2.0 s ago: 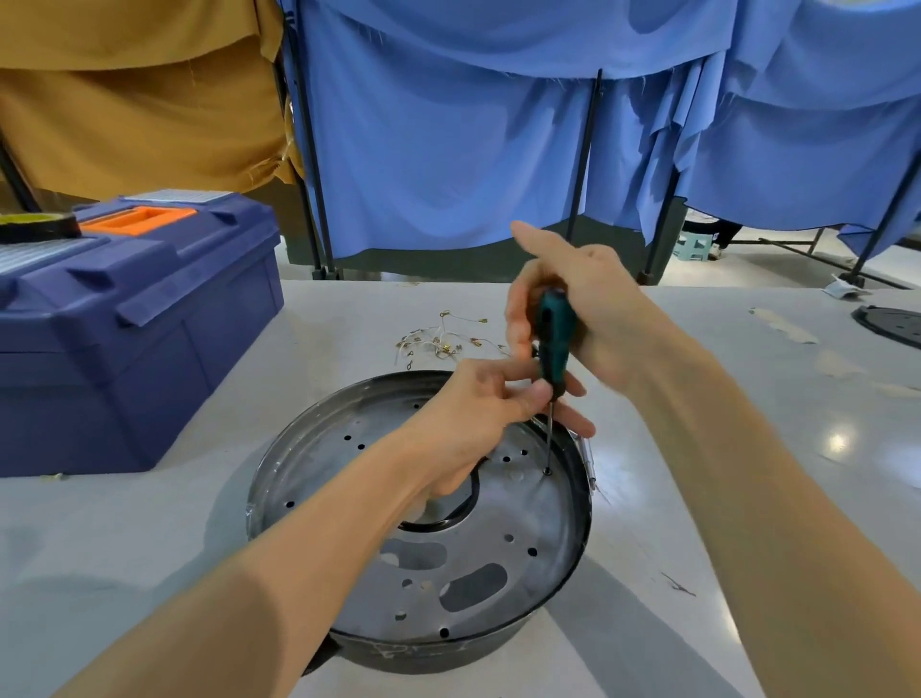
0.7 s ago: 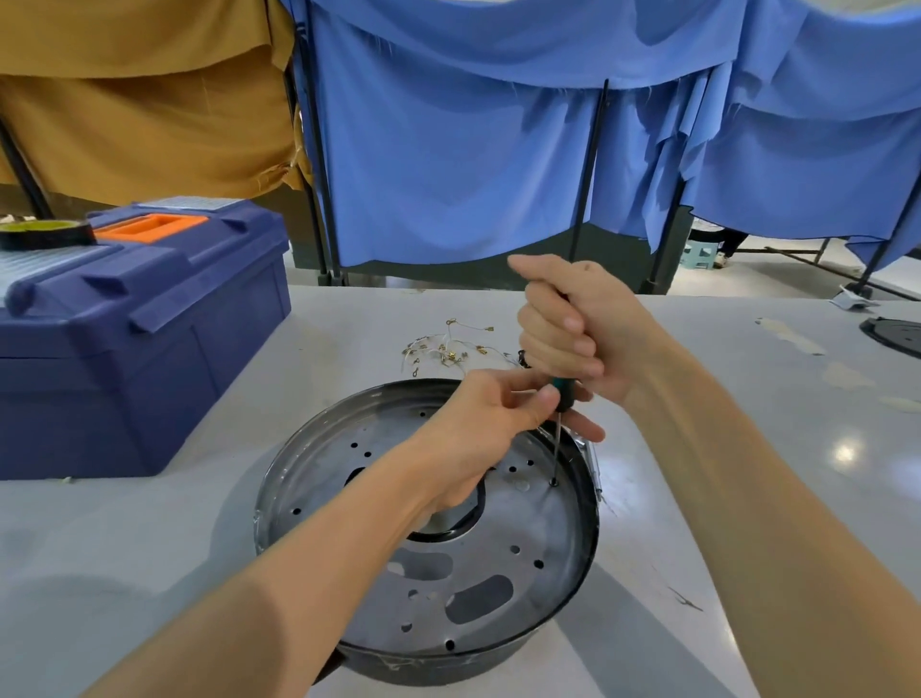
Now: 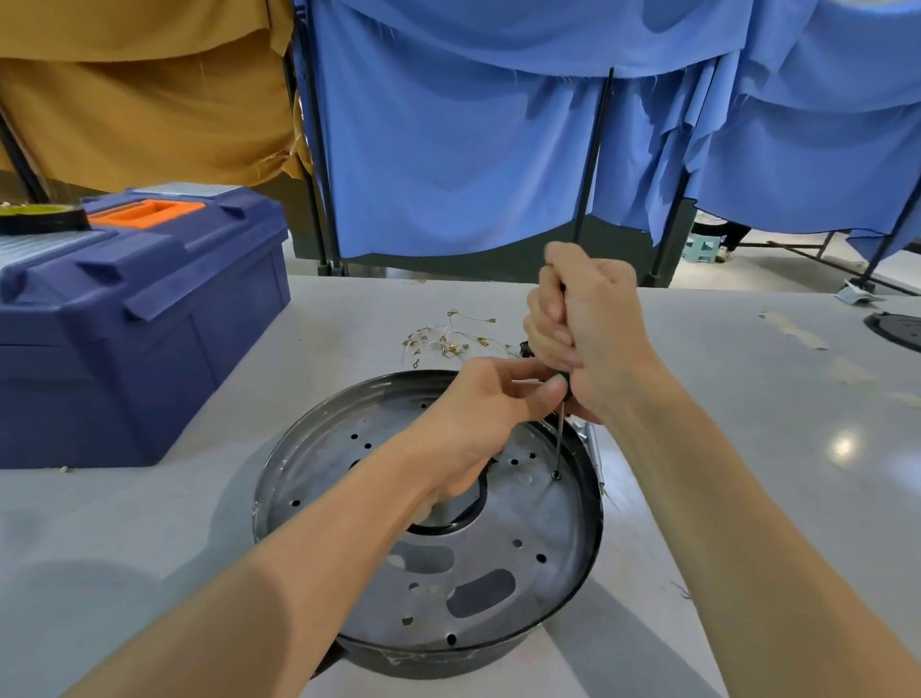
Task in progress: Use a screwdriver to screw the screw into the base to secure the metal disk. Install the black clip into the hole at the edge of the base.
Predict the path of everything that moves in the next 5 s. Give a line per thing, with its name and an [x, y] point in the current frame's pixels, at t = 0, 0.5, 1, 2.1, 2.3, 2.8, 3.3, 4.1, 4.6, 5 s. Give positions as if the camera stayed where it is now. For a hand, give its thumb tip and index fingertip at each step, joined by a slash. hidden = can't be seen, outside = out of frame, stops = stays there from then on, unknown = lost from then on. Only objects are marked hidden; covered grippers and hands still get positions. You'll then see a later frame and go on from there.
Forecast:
green-handled screwdriver: [563, 386] [564, 383] [572, 386] hidden hidden [708, 441] [688, 427] [654, 403] [517, 358] [571, 391]
round black base with perforated metal disk: [429, 517] [429, 517] [429, 517] [432, 502] [433, 497] [435, 518] [432, 525] [431, 533] stops
long silver screw: hidden hidden hidden hidden hidden [582, 459] [582, 459] [564, 374] [454, 393] [439, 404]
left hand: [561, 383]/[588, 377] [556, 380]/[589, 384] [559, 383]/[589, 392] [482, 365]/[492, 336] [437, 375]/[425, 355] [425, 396]/[423, 406] [430, 403]/[427, 416] [435, 398]/[433, 408] [478, 382]/[477, 373] [451, 382]/[456, 383]
right hand: [545, 260]/[561, 319] [519, 254]/[572, 321] [524, 249]/[574, 326] [543, 426]/[567, 439] [569, 430]/[586, 434] [602, 399]/[598, 403] [578, 433]/[573, 430] [558, 354]/[564, 361] [463, 372]/[464, 377] [474, 419]/[485, 421]

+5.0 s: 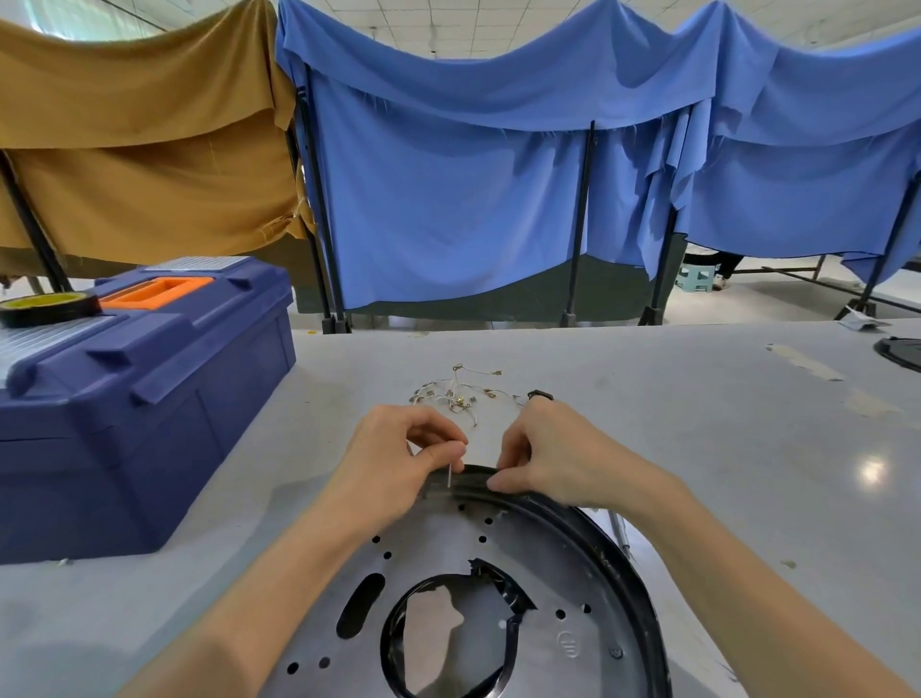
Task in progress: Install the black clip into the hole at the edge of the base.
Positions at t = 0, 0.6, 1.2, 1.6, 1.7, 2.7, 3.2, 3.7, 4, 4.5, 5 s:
green-handled screwdriver: [586, 451] [674, 500] [667, 499] [666, 501] [666, 500] [664, 500] [661, 504] [671, 511] [690, 485] [789, 536] [798, 550]
round black base with perforated metal disk: [452, 619] [487, 637] [487, 638] [485, 639] [486, 639] [483, 640] [484, 638] [419, 602] [411, 598] [401, 588] [402, 565]
long silver screw: [450, 474] [521, 508] [520, 519] hidden hidden hidden hidden hidden hidden hidden hidden
left hand: [461, 447]/[467, 448] [513, 494]/[518, 493] [514, 500]/[524, 501] [527, 497]/[542, 498] [526, 496]/[540, 500] [537, 525]/[523, 528] [498, 489]/[495, 441] [502, 477]/[503, 475] [567, 472]/[524, 483] [612, 624]/[531, 592] [613, 621]/[542, 518]
right hand: [487, 484]/[499, 485] [560, 503]/[553, 488] [560, 506]/[564, 488] [560, 506]/[564, 491] [559, 505]/[563, 490] [561, 505]/[563, 490] [563, 507]/[565, 492] [541, 507]/[592, 526] [577, 475]/[581, 487] [598, 507]/[610, 493] [589, 486]/[596, 486]

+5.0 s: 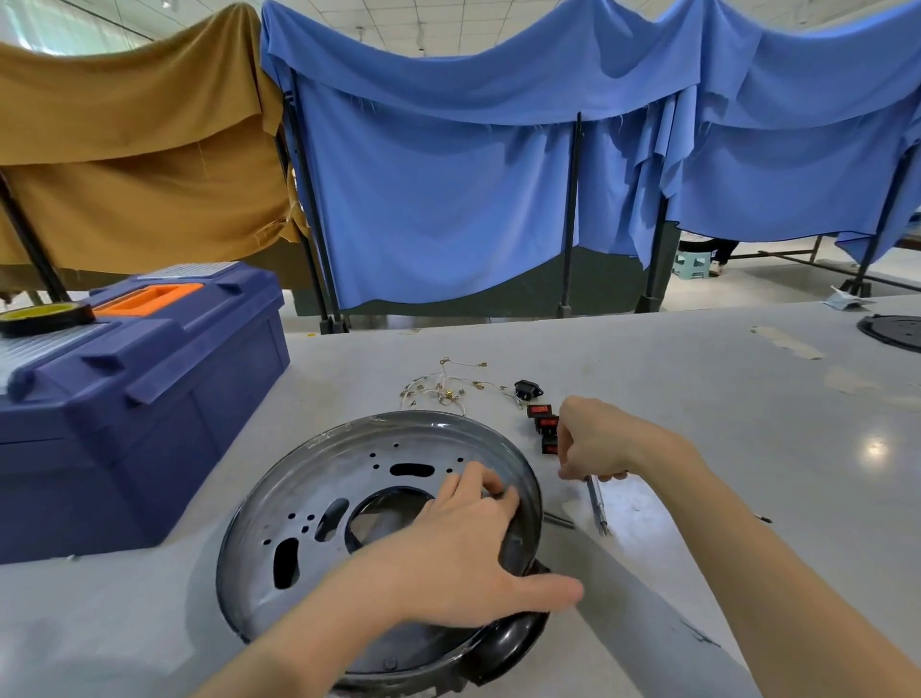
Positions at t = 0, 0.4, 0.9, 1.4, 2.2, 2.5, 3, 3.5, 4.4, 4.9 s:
green-handled screwdriver: [763, 518] [660, 504] hidden hidden hidden [665, 510] [606, 439] [527, 343] [556, 331] [542, 334]
round black base with perforated metal disk: [383, 544] [383, 545] [385, 546] [384, 547] [368, 518] [372, 474] [351, 450] [350, 454] [376, 452] [384, 464]
small silver nut: hidden hidden [558, 485] [557, 486] hidden hidden [520, 363] [438, 334] [478, 313] [460, 324]
left hand: [580, 587]/[520, 499] [598, 679]/[546, 506] [528, 621]/[539, 518] [515, 610]/[537, 494] [508, 533]/[495, 455] [456, 439]/[443, 356] [317, 410]/[359, 336] [304, 417]/[351, 338] [243, 374]/[279, 368] [262, 401]/[296, 386]
right hand: [569, 468]/[575, 468] [564, 486]/[569, 483] [575, 487]/[568, 497] [572, 484]/[565, 492] [569, 459]/[563, 458] [554, 431]/[552, 424] [520, 371]/[526, 365] [449, 339]/[448, 341] [484, 315]/[487, 320] [468, 324]/[470, 333]

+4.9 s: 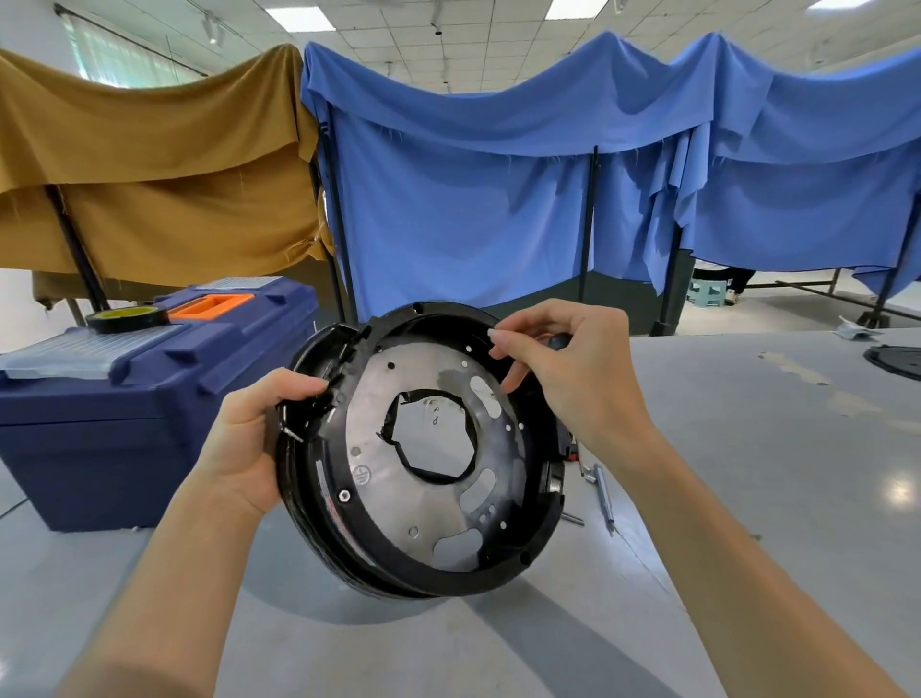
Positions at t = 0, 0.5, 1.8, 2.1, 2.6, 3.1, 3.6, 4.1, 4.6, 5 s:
green-handled screwdriver: [560, 343] [526, 333] [522, 330] [522, 326] [527, 333] [548, 318] [547, 392] [663, 467] [648, 487] [655, 501]
round black base with perforated metal disk: [422, 449] [422, 455] [427, 453] [428, 453] [427, 455] [419, 448] [343, 433] [384, 490] [393, 520] [412, 531]
small silver nut: [491, 332] [455, 324] [455, 318] [457, 318] hidden hidden hidden hidden hidden hidden
left hand: [325, 389]/[352, 379] [335, 403]/[363, 380] [342, 426]/[380, 365] [344, 406]/[379, 367] [342, 407]/[379, 367] [343, 419]/[396, 339] [352, 433]/[402, 349] [421, 532]/[465, 436] [468, 621]/[517, 503] [547, 553]/[545, 520]
right hand: [497, 333]/[499, 340] [461, 326]/[462, 329] [458, 317]/[462, 320] [458, 316]/[463, 319] [465, 321]/[472, 324] [470, 319]/[482, 285] [474, 378]/[485, 317] [505, 468]/[523, 390] [522, 517]/[512, 450] [539, 528]/[520, 472]

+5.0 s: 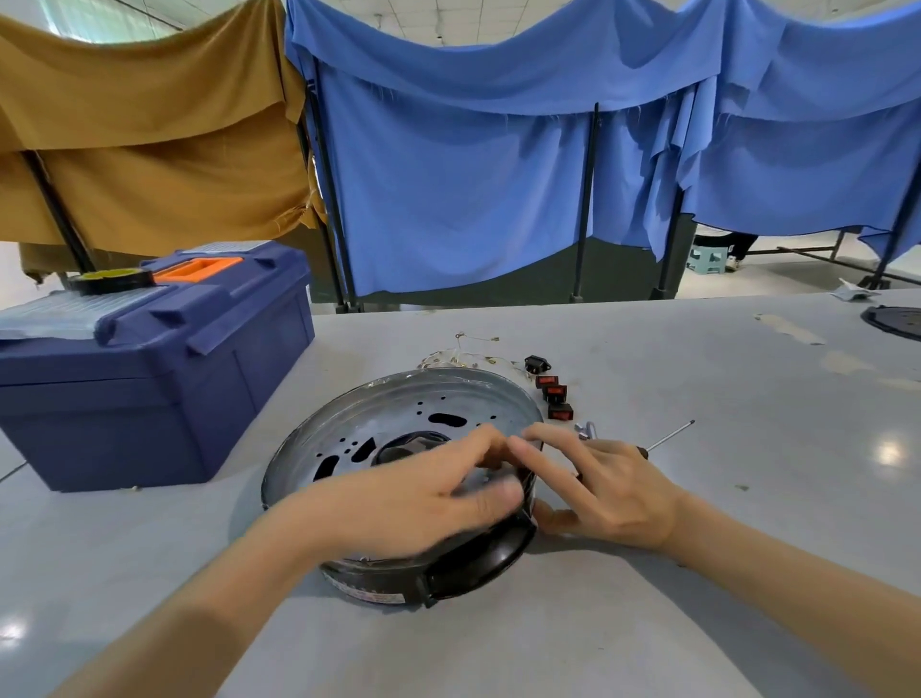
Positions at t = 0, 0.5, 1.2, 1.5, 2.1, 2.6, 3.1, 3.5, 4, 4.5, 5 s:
green-handled screwdriver: [643, 452] [634, 446] [666, 369] [590, 376] [571, 391] [560, 387] [533, 391] stops
left hand: [534, 499]/[534, 471] [519, 516]/[524, 477] stops
right hand: [530, 481]/[510, 426] [543, 492]/[524, 477] [669, 229]/[638, 299] [647, 212]/[620, 293] [599, 251]/[584, 323] [577, 259]/[556, 324] [504, 361]/[498, 308] [495, 364]/[500, 318] [503, 332]/[496, 317] [519, 355]/[497, 305] [500, 363]/[497, 304]

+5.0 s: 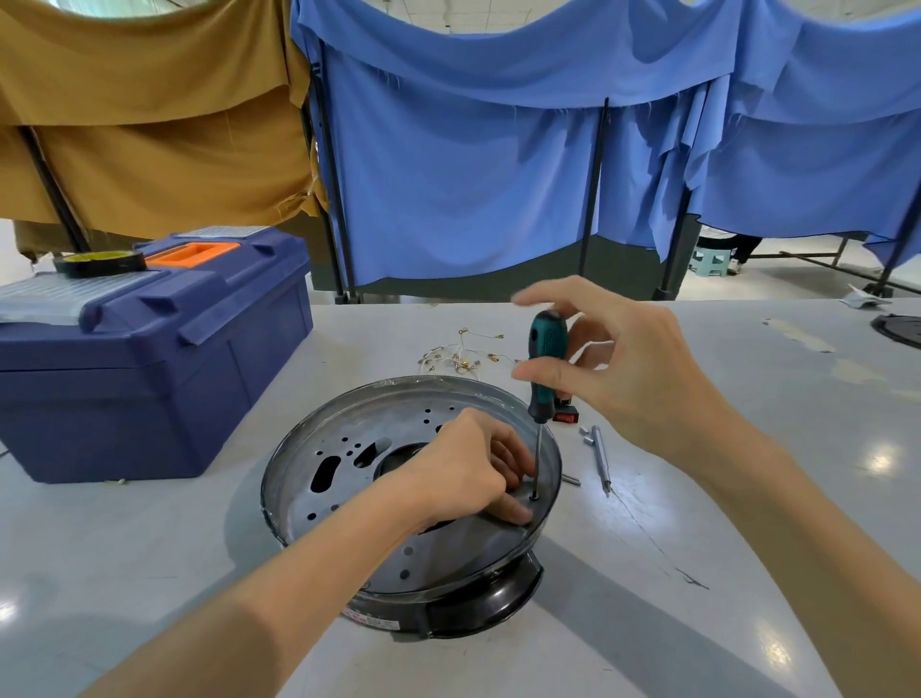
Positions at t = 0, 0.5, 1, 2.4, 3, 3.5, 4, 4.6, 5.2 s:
right hand: [512, 364]/[509, 301] [514, 347]/[515, 318] [525, 353]/[512, 313] [503, 362]/[499, 311] [503, 340]/[527, 335] [524, 350]/[504, 300] [509, 365]/[500, 312] [528, 346]/[510, 308] [498, 354]/[501, 314]

